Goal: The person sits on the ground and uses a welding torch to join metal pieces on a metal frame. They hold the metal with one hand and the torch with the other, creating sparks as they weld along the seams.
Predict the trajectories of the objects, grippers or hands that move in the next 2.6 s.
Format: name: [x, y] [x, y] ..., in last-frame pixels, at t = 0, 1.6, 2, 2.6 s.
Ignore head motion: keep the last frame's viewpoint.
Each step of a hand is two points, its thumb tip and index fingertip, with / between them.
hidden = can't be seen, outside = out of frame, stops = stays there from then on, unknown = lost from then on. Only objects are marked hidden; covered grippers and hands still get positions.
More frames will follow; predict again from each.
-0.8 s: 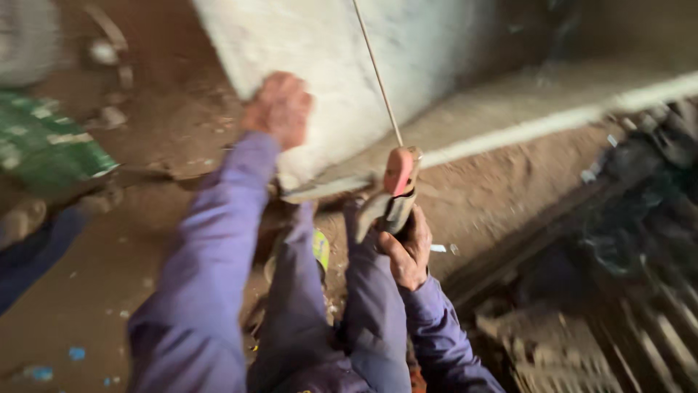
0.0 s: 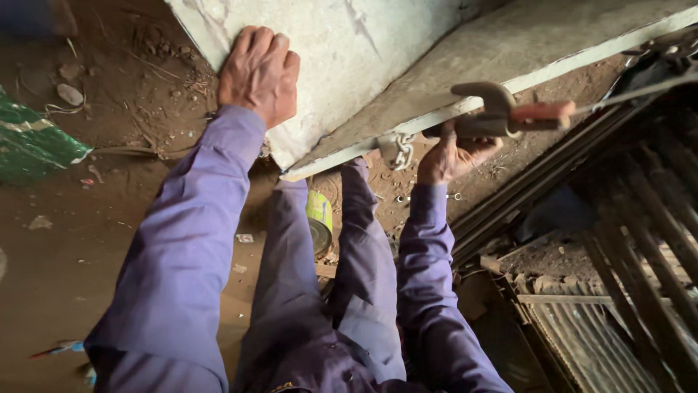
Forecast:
left hand: [281, 73]/[283, 58] [267, 79]/[268, 78] unknown
right hand: [452, 122]/[495, 125] [376, 179]/[383, 165] [351, 170]/[358, 158] [376, 138]/[379, 133]

